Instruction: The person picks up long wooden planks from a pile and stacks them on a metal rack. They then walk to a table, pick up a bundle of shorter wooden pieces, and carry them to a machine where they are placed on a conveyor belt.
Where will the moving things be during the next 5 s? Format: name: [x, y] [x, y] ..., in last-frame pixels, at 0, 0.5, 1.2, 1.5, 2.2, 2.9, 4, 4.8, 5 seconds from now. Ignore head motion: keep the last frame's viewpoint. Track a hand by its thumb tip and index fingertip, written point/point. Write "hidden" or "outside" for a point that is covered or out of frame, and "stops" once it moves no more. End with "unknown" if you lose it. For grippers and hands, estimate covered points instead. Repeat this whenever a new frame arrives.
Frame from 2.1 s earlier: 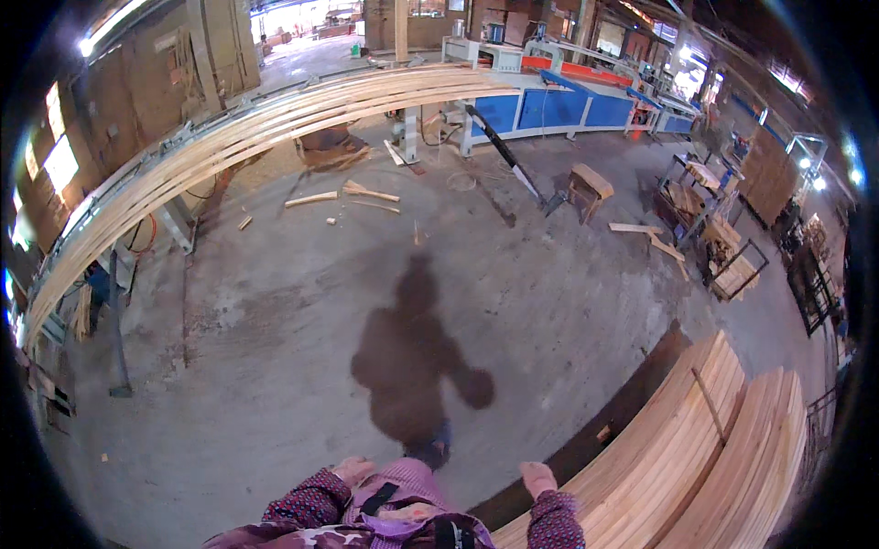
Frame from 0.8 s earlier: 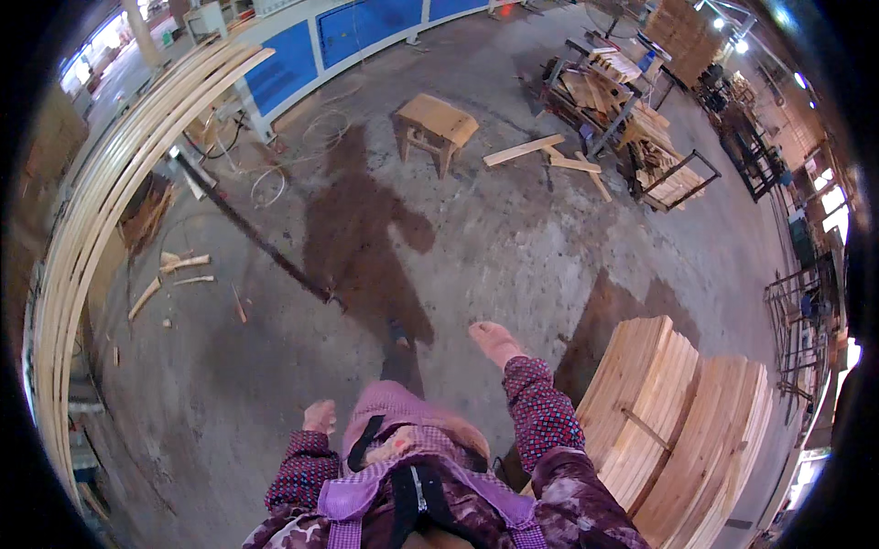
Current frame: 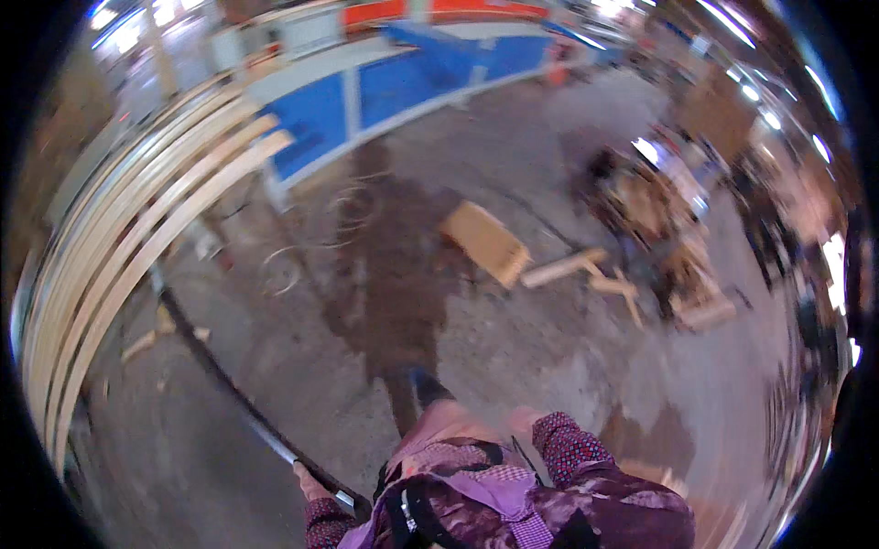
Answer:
bundle of short wooden slats: [680, 178] [680, 178] [680, 178] [680, 178] [680, 178] [680, 178] [680, 176] [667, 156] [677, 152]
left hand: [295, 460]/[313, 456] [311, 474]/[314, 479] [225, 268]/[220, 261] [294, 282]/[292, 280] [501, 224]/[495, 223] [598, 185]/[592, 184] [660, 171]/[655, 171] [675, 184]/[664, 192] [668, 181]/[661, 185]
right hand: [505, 421]/[505, 421] [348, 264]/[349, 257] [302, 285]/[305, 278] [394, 298]/[401, 302] [557, 282]/[553, 290] [650, 263]/[643, 269] [688, 208]/[683, 217] [667, 162]/[671, 167] [675, 166]/[678, 167]

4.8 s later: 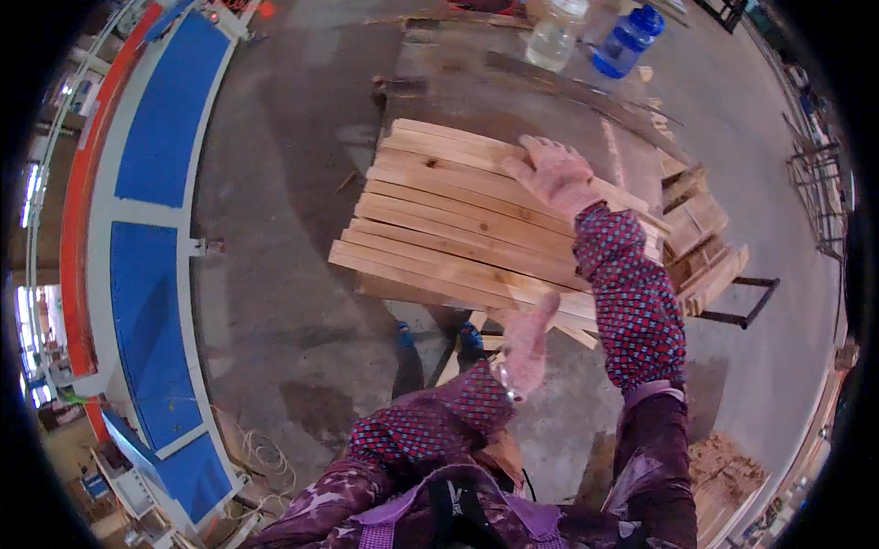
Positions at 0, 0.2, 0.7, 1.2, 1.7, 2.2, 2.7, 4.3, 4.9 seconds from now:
bundle of short wooden slats: [488, 226] [526, 228] [544, 237] [512, 268] [505, 307] [417, 190] outside outside outside
left hand: [554, 301]/[534, 296] [524, 327]/[516, 302] [475, 182]/[485, 149] [448, 199]/[428, 181] [457, 223]/[463, 228] [394, 200]/[415, 191] [261, 63]/[281, 40] outside outside
right hand: [508, 164]/[529, 145] [532, 249]/[548, 221] [468, 305]/[455, 309] [478, 330]/[487, 341] [488, 363]/[482, 346] [458, 322]/[455, 306] [358, 98]/[385, 87] outside outside

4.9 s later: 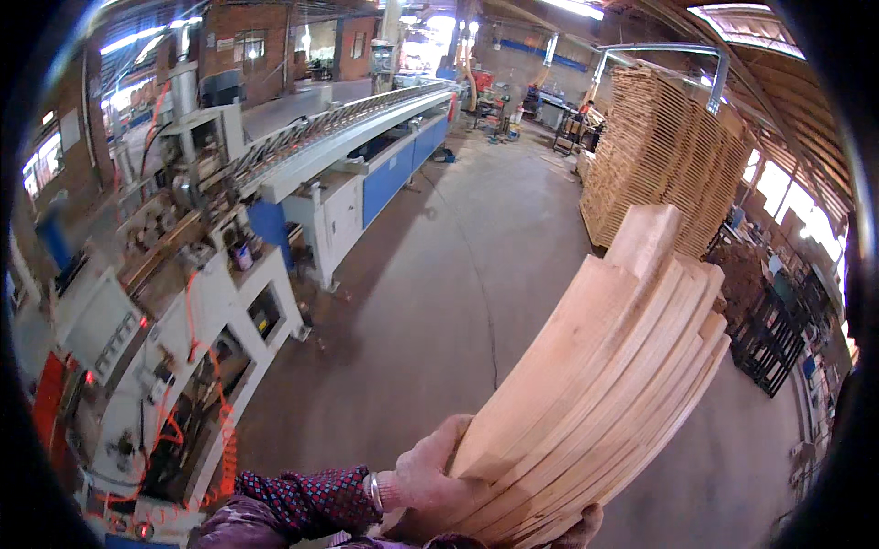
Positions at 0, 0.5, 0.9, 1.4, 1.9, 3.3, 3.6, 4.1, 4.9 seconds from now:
bundle of short wooden slats: [597, 384] [576, 249] [572, 211] [576, 181] [557, 155] [548, 127] [548, 125] [547, 119] [553, 117]
left hand: [483, 481]/[478, 423] [522, 291]/[505, 264] [532, 223]/[519, 212] [544, 187]/[536, 180] [538, 161]/[528, 157] [529, 125]/[526, 125] [530, 124]/[527, 123] [531, 119]/[528, 117] [536, 113]/[535, 111]
right hand: [590, 500]/[578, 479] [593, 349]/[576, 339] [587, 291]/[584, 287] [588, 237]/[583, 236] [572, 196]/[567, 197] [557, 151]/[554, 153] [556, 149]/[553, 151] [553, 140]/[550, 142] [556, 135]/[554, 137]

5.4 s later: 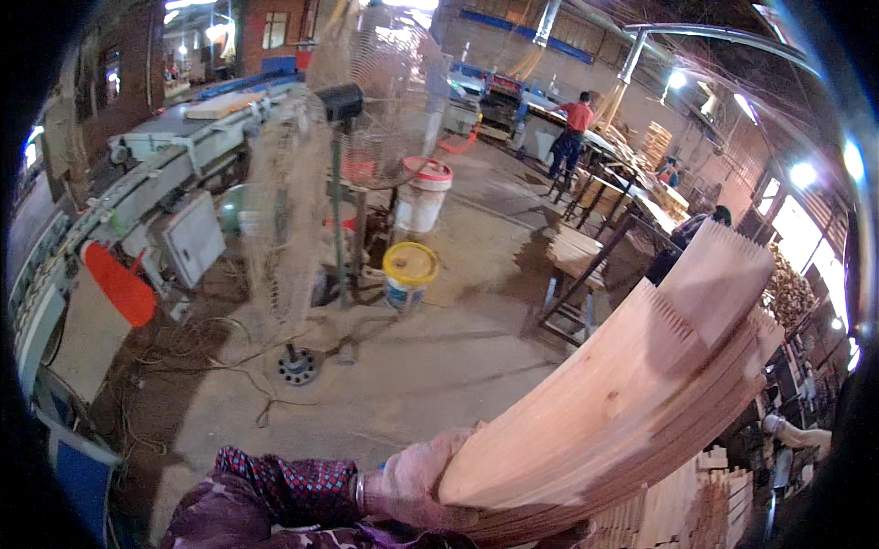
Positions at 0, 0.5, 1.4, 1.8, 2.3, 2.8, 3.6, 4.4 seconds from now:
bundle of short wooden slats: [629, 405] [625, 278] [582, 179] [562, 154] [564, 143] [558, 134] [565, 128] [583, 132]
left hand: [480, 521]/[500, 445] [543, 311]/[540, 275] [538, 183]/[532, 173] [535, 156]/[527, 150] [537, 139]/[532, 136] [537, 133]/[532, 129] [545, 120]/[544, 120] [562, 124]/[563, 123]
right hand: [591, 505]/[579, 490] [604, 368]/[592, 364] [584, 225]/[577, 229] [572, 195]/[565, 199] [570, 174]/[566, 179] [564, 159]/[560, 163] [567, 145]/[565, 150] [581, 148]/[580, 151]

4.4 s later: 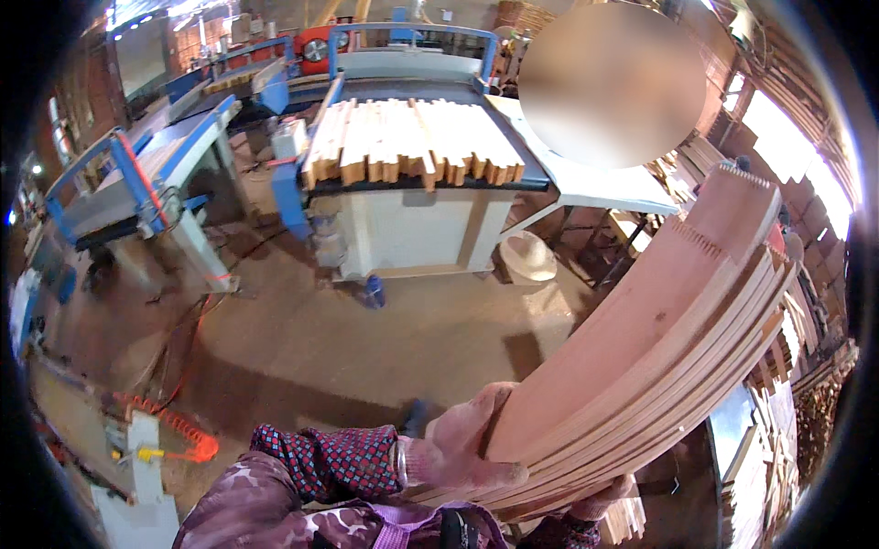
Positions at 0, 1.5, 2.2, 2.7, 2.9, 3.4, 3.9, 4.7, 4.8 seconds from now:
bundle of short wooden slats: [657, 371] [526, 165] [526, 159] [524, 156] [508, 149] [503, 143] [500, 147] stops
small bunch of short wooden slats: hidden [548, 146] [547, 151] [547, 149] [550, 147] [544, 141] [581, 151] [587, 142] [587, 142]
left hand: [521, 471]/[529, 392] [507, 150]/[492, 160] [547, 176]/[543, 165] [548, 194]/[550, 180] [548, 193]/[550, 181] [556, 185]/[546, 180] [546, 180]/[537, 178] [504, 157]/[492, 149] [518, 164]/[511, 152]
right hand: [620, 471]/[611, 453] [555, 148]/[549, 157] [546, 158]/[561, 161] [563, 198]/[570, 172] [576, 188]/[584, 169] [549, 161]/[561, 147] [583, 164]/[597, 158] [517, 147]/[516, 146] [516, 149]/[518, 146]

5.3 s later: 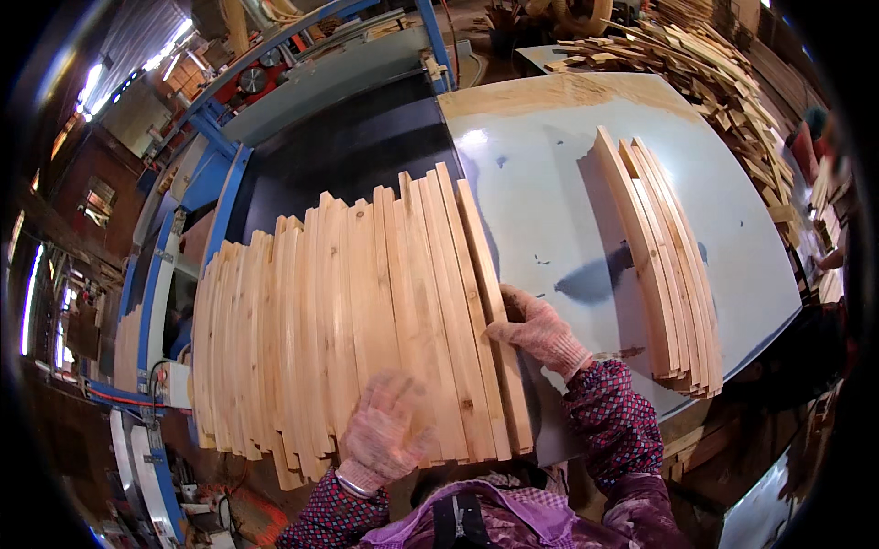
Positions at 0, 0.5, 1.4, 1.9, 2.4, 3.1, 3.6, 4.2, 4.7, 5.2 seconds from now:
single short wooden slat: [496, 313] [585, 277] [625, 252] [520, 378] [520, 378] hidden hidden hidden hidden hidden
left hand: [442, 430]/[423, 389] [510, 427]/[515, 383] [468, 496]/[461, 444] [350, 541]/[346, 511] [304, 548]/[293, 538] [267, 530]/[261, 525] outside outside outside outside
right hand: [491, 329]/[493, 294] [595, 281]/[597, 257] [642, 304]/[643, 239] [367, 425]/[343, 398] [171, 380]/[159, 376] [187, 398]/[172, 390] outside outside outside outside

